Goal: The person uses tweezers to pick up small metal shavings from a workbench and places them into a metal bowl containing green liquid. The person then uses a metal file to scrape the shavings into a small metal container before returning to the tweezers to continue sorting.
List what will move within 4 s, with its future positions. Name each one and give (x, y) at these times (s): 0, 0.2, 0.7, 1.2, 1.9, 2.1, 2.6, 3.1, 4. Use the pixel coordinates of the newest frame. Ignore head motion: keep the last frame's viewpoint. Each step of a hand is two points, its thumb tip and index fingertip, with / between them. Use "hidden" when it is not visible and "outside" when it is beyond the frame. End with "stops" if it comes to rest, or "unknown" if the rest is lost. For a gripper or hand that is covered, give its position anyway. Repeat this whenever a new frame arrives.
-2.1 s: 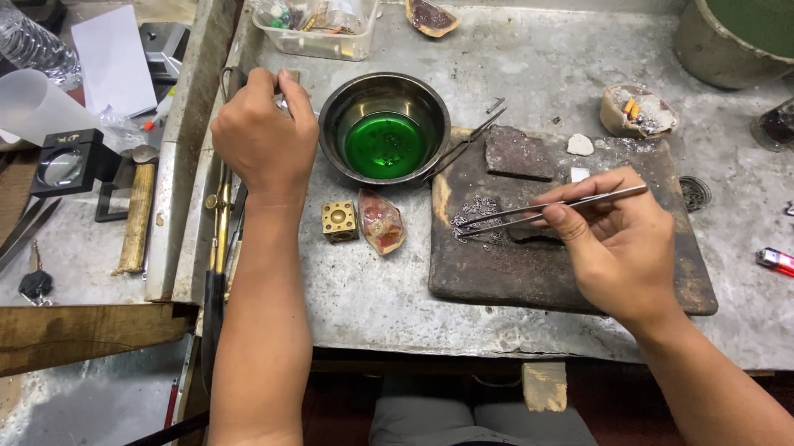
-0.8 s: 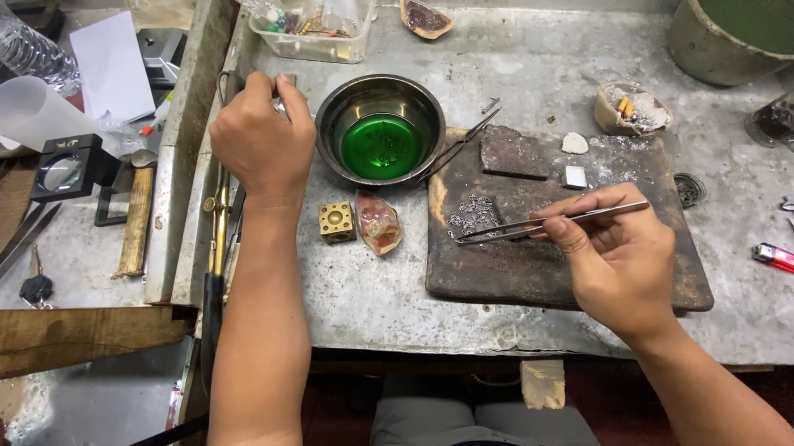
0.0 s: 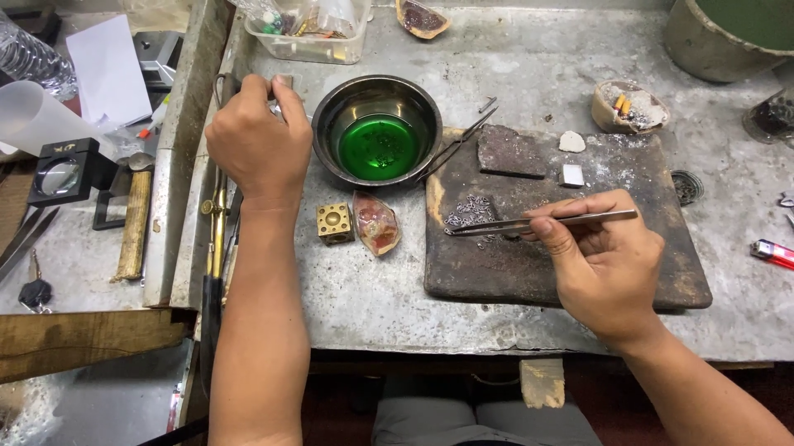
long steel tweezers: (543, 223) (544, 219) (556, 131) (630, 151) (662, 133) (662, 132) (665, 134) hidden hidden
metal-lined wooden drawer: hidden hidden hidden (473, 406) (473, 406) (473, 406) (473, 406) (473, 406) (515, 406)
left hand: (273, 81)/(272, 106) (273, 79)/(273, 105) (269, 74)/(274, 100) (596, 416)/(566, 360) (515, 304)/(484, 224) (515, 311)/(483, 229) (487, 329)/(454, 241) (281, 393)/(274, 382) (379, 384)/(376, 389)
right hand: (538, 220)/(567, 217) (540, 213)/(560, 211) (545, 126)/(573, 121) (647, 138)/(649, 137) (683, 114)/(683, 121) (682, 114)/(683, 121) (690, 114)/(692, 120) unknown

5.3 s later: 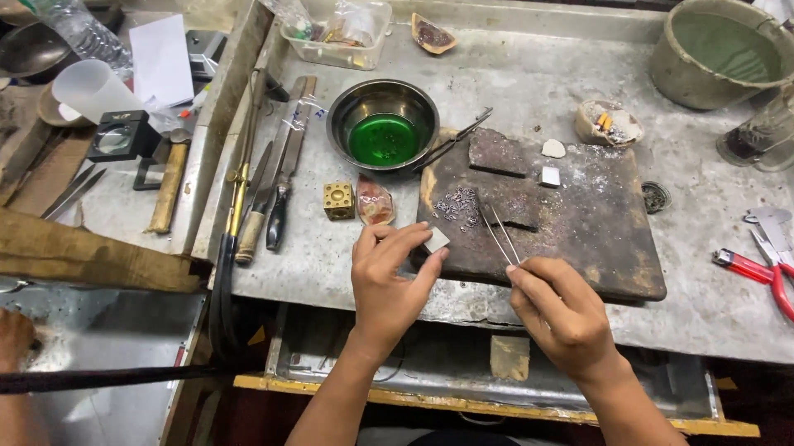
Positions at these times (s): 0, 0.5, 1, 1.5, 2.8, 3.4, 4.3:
long steel tweezers: (506, 245) (497, 233) (506, 237) (524, 251) (508, 260) (493, 258) (493, 248)
small square metal scoop: (434, 240) (434, 242) (431, 238) (420, 226) (426, 228) (431, 223) (435, 220)
left hand: (444, 250)/(432, 234) (439, 254)/(422, 229) (439, 249)/(421, 231) (425, 239)/(412, 218) (435, 238)/(424, 219) (443, 230)/(432, 210) (439, 234)/(430, 211)
right hand: (518, 281)/(515, 269) (502, 269)/(498, 252) (512, 248)/(500, 248) (529, 278)/(528, 270) (519, 280)/(520, 256) (507, 273)/(503, 250) (508, 255)/(499, 247)

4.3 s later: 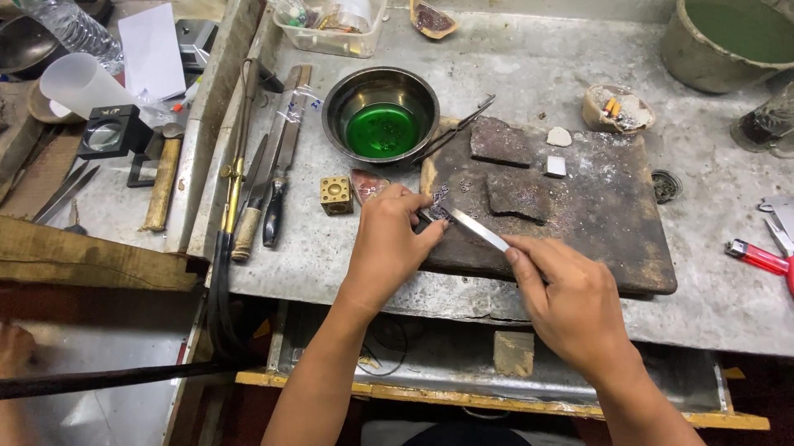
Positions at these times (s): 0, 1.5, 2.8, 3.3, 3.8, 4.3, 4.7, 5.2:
long steel tweezers: (496, 242) (572, 214) (504, 233) (503, 227) (510, 221) (508, 237) (499, 239) (574, 236)
small square metal scoop: (435, 213) hidden (432, 200) (437, 199) (437, 200) (438, 202) (438, 202) (427, 190)
left hand: (440, 227)/(431, 204) (350, 116)/(358, 117) (437, 213)/(430, 192) (444, 210)/(434, 191) (445, 213)/(434, 192) (442, 213)/(437, 193) (446, 215)/(435, 193) (431, 200)/(426, 178)
right hand: (511, 249)/(503, 240) (593, 241)/(591, 229) (504, 240)/(504, 227) (507, 240)/(506, 227) (514, 243)/(520, 228) (511, 252)/(516, 237) (503, 253)/(504, 241) (572, 251)/(580, 236)

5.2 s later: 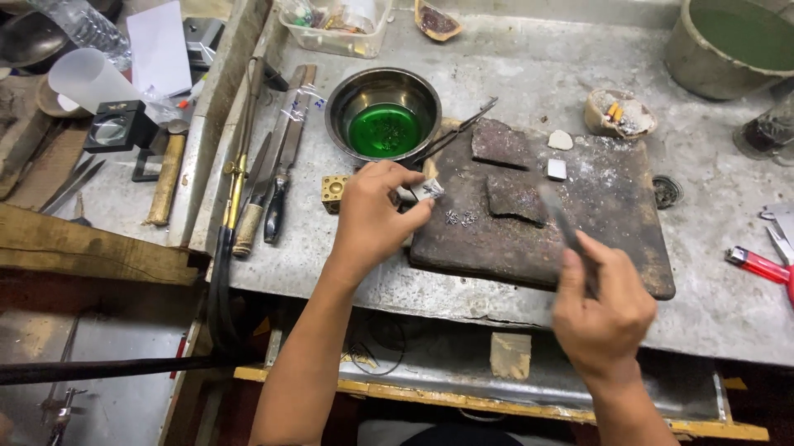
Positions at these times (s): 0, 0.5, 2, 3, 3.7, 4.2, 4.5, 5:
long steel tweezers: (571, 239) (580, 233) (491, 254) (502, 230) (510, 236) (504, 232) (511, 222) (513, 231)
small square metal scoop: (426, 191) hidden (438, 223) stops
left hand: (429, 201)/(425, 179) (351, 124)/(353, 127) (443, 236)/(436, 211) stops
right hand: (568, 254)/(576, 239) (589, 264)/(598, 251) (508, 279)/(512, 262) (510, 241)/(512, 231) (527, 248)/(525, 241) (521, 239)/(517, 235) (528, 231)/(525, 226) (535, 250)/(532, 231)

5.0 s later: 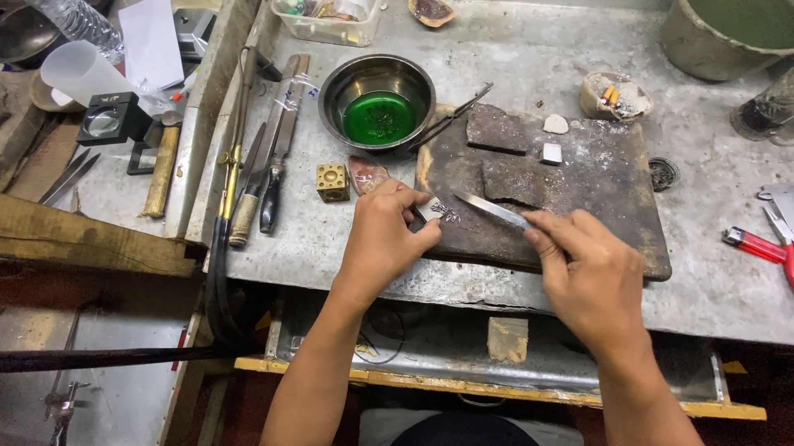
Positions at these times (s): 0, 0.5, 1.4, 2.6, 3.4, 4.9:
long steel tweezers: (509, 217) (493, 239) (493, 254) (627, 223) (686, 268) (417, 132)
small square metal scoop: (431, 209) (433, 213) (434, 223) hidden (341, 225) (341, 225)
left hand: (435, 223)/(428, 197) (433, 226)/(434, 203) (432, 236)/(438, 211) (339, 113)/(343, 98) (329, 292)/(312, 268) (343, 296)/(319, 275)
right hand: (530, 235)/(527, 216) (515, 262)/(516, 242) (509, 281)/(511, 261) (640, 258)/(649, 247) (699, 274)/(752, 251) (416, 133)/(405, 131)

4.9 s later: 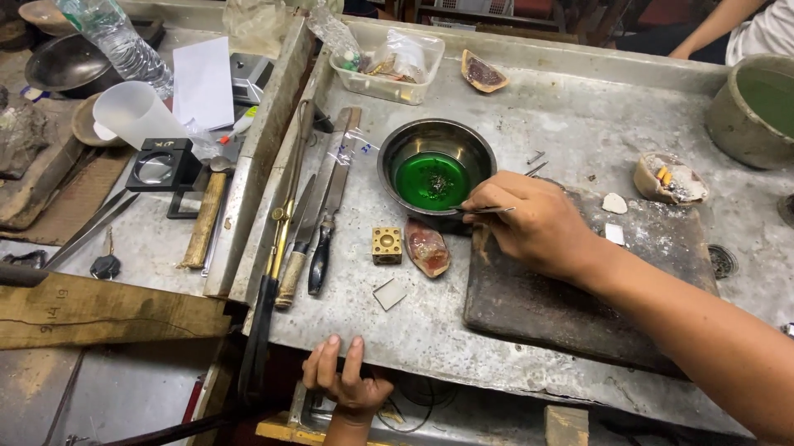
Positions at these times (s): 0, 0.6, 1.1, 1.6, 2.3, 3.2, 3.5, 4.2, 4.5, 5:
long steel tweezers: (484, 211) (491, 203) (492, 206) (479, 201) (483, 199) (702, 286) (694, 288) (701, 294) (699, 299) (717, 264)
metal bowl of green liquid: (437, 167) (440, 154) (429, 169) (427, 169) (429, 158) (593, 214) (590, 218) (596, 223) (592, 231) (590, 225)
dark soldering tweezers: (531, 171) (531, 171) (531, 171) (531, 171) (531, 171) (531, 171) (531, 171) (519, 254) (513, 261) (522, 263)
left hand: (383, 369)/(358, 343) (380, 368)/(358, 342) (383, 372)/(360, 342) (387, 369)/(356, 341) (381, 360)/(355, 343) (383, 373)/(355, 344) (417, 321)/(412, 316) (501, 274)/(496, 284) (505, 286)/(498, 295) (498, 328)/(485, 335)
right hand: (481, 211)/(473, 210) (490, 202)/(480, 201) (490, 208)/(484, 208) (467, 217)/(472, 201) (479, 200)/(481, 201) (685, 279)/(673, 285) (679, 284)/(668, 287) (697, 285)/(678, 292) (692, 297)/(674, 297) (698, 286)/(690, 272)

